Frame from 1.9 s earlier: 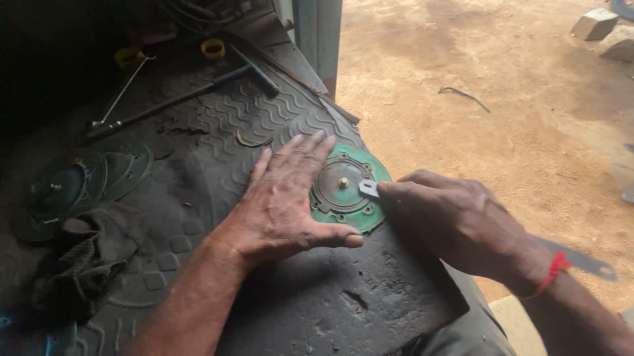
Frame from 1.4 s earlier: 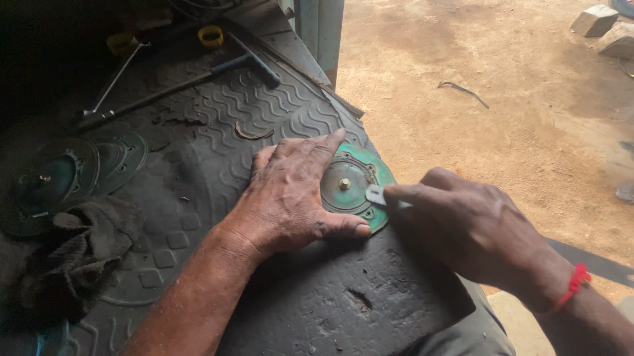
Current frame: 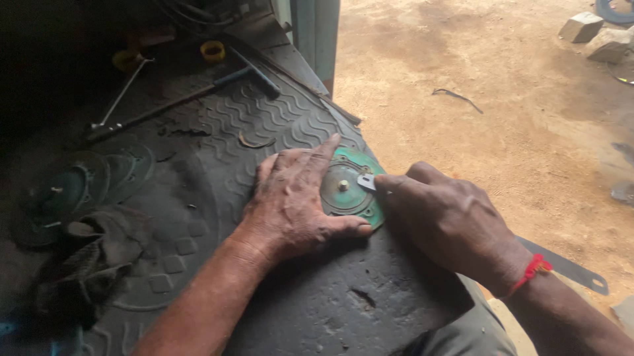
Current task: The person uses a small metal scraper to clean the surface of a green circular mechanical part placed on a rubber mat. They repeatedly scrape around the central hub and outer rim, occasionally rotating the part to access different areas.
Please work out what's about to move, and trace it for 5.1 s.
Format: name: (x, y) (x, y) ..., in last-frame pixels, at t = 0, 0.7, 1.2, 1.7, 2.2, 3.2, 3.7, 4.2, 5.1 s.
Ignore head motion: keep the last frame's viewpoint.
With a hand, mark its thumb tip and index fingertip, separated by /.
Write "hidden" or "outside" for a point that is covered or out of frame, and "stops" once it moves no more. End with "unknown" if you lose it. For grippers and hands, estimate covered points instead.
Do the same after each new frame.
hacksaw blade scraper: (530, 249) (515, 259) (516, 258) (515, 259) (509, 241) (515, 198) (487, 168) (511, 188) (538, 248)
left hand: (367, 235)/(331, 133) (368, 232)/(327, 127) (368, 231)/(325, 126) (367, 231)/(324, 125) (370, 228)/(326, 123) (365, 229)/(324, 125) (366, 232)/(325, 126) (368, 230)/(322, 124) (368, 229)/(318, 125)
right hand: (391, 203)/(375, 184) (393, 205)/(382, 183) (394, 202)/(383, 180) (391, 200)/(380, 180) (385, 197)/(376, 184) (395, 171)/(382, 156) (368, 163)/(348, 150) (389, 174)/(357, 159) (402, 203)/(380, 181)

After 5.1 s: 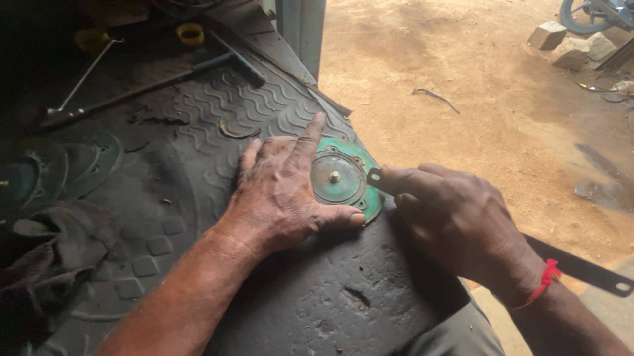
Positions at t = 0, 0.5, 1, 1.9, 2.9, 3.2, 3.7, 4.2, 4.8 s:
hacksaw blade scraper: (537, 248) (501, 196) (533, 214) (494, 199) (487, 187) (483, 183) (489, 188) (499, 213) (490, 196)
right hand: (397, 201)/(375, 178) (378, 166)/(356, 157) (394, 190)/(373, 173) (364, 167)/(362, 168) (371, 135)/(370, 142) (362, 148)/(358, 150) (364, 161)/(364, 157) (388, 159)/(387, 158) (366, 175)/(363, 164)

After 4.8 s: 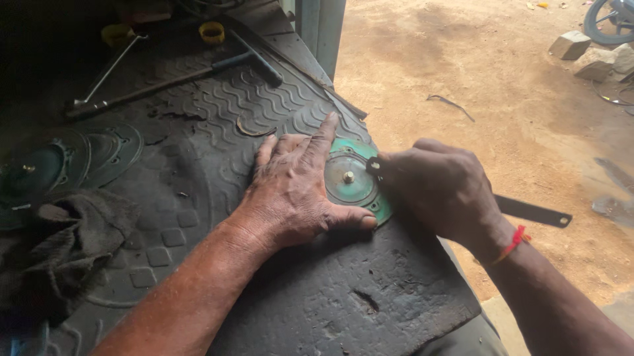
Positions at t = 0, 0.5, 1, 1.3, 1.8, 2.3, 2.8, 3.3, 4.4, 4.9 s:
hacksaw blade scraper: (505, 205) (526, 244) (552, 265) (541, 243) (526, 212) (526, 207) (514, 198) (496, 194) (528, 233) (570, 260)
left hand: (373, 231)/(327, 117) (370, 225)/(331, 114) (360, 226)/(330, 115) (364, 232)/(327, 117) (365, 234)/(330, 116) (367, 235)/(331, 111) (368, 236)/(329, 112) (367, 236)/(333, 111) (361, 249)/(338, 116) (350, 251)/(323, 117)
right hand: (378, 177)/(376, 167) (398, 190)/(398, 175) (403, 200)/(394, 169) (401, 205)/(390, 180) (382, 192)/(372, 184) (391, 186)/(380, 182) (376, 183)/(365, 176) (369, 185)/(362, 179) (378, 177)/(371, 163) (394, 194)/(381, 176)

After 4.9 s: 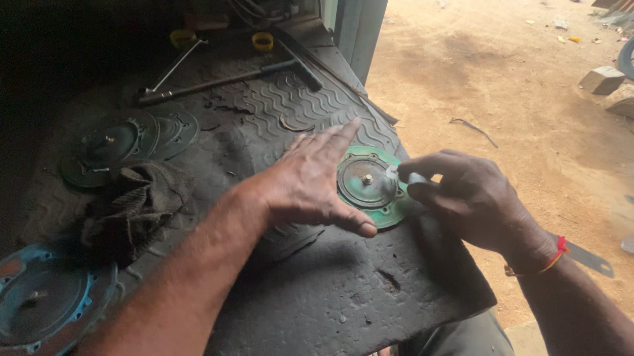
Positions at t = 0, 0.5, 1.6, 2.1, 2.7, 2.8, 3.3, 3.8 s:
hacksaw blade scraper: (573, 251) (530, 226) (520, 209) (522, 212) (528, 211) (517, 203) (518, 197) (498, 188)
right hand: (412, 188)/(400, 172) (401, 188)/(391, 178) (396, 187)/(387, 186) (398, 191)/(385, 183) (399, 184)/(383, 176) (395, 190)/(384, 187) (382, 183)/(372, 176) (388, 183)/(375, 182)

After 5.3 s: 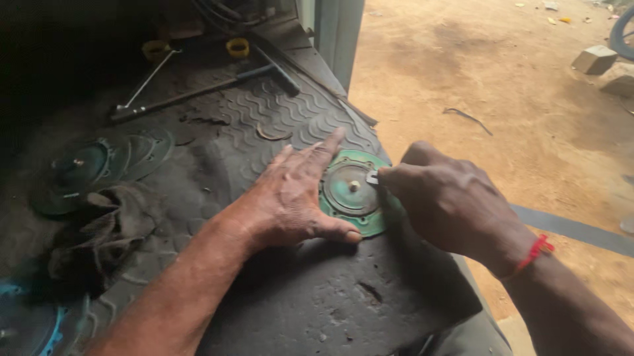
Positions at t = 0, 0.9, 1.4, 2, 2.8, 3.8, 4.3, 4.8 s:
hacksaw blade scraper: (525, 216) (524, 212) (486, 181) (514, 176) (507, 186) (486, 118) (508, 168) (524, 180)
right hand: (408, 192)/(382, 185) (398, 198)/(377, 199) (374, 198)/(350, 179) (391, 170)/(383, 166) (398, 178)/(381, 173) (380, 163)/(367, 164) (385, 163)/(375, 164) (396, 168)/(380, 170)

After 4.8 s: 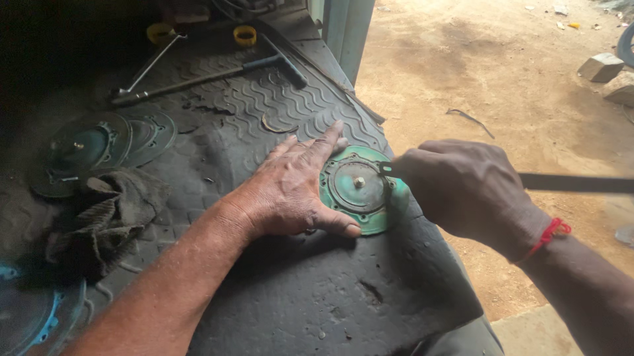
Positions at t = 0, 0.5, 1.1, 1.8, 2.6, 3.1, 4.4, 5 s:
green circular diaphragm plate: (361, 187) (364, 187) (362, 187) (363, 191) (362, 175) (361, 191) (344, 185) (349, 188)
hacksaw blade scraper: (532, 182) (528, 200) (489, 137) (467, 95) (548, 222) (527, 243) (500, 221) (508, 207)
left hand: (353, 239)/(332, 119) (355, 239)/(330, 117) (356, 237)/(333, 118) (356, 233)/(333, 117) (373, 220)/(333, 107) (337, 141)/(323, 123) (313, 141)/(308, 120) (321, 145)/(313, 119)
right hand: (400, 165)/(383, 167) (393, 172)/(391, 170) (375, 154)/(366, 159) (355, 169)/(348, 169) (391, 158)/(389, 152) (389, 189)/(383, 171) (372, 209)/(344, 203) (361, 194)/(349, 193)

